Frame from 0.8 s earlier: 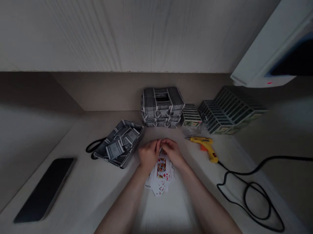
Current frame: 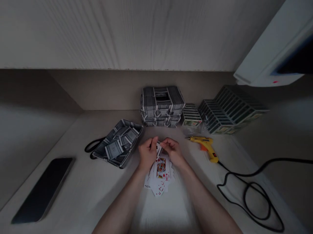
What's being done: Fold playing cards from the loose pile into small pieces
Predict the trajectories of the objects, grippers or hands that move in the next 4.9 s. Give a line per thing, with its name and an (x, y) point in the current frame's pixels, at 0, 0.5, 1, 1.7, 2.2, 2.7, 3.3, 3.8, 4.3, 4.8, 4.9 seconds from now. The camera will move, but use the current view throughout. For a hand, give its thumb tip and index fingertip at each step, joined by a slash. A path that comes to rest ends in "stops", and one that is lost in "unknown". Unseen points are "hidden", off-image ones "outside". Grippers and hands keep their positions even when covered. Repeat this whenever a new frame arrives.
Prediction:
folded ace playing card: (159, 148) (159, 148) (160, 148) (160, 146) (158, 146) (158, 146) (158, 147) (160, 139) (159, 140) (153, 140) (153, 139)
left hand: (157, 139)/(155, 149) (157, 139)/(156, 147) (158, 141)/(157, 144) (158, 141)/(157, 144) (154, 139)/(156, 144) (155, 137)/(157, 144) (157, 138)/(157, 145) (162, 141)/(158, 139) (161, 141)/(158, 140) (155, 137)/(152, 134) (154, 136)/(150, 132)
right hand: (160, 143)/(162, 147) (159, 143)/(161, 146) (160, 142)/(160, 145) (161, 143)/(159, 143) (160, 143)/(159, 142) (161, 142)/(160, 143) (158, 141)/(160, 144) (168, 135)/(168, 137) (166, 137)/(165, 130) (159, 142)/(161, 145) (158, 143)/(160, 143)

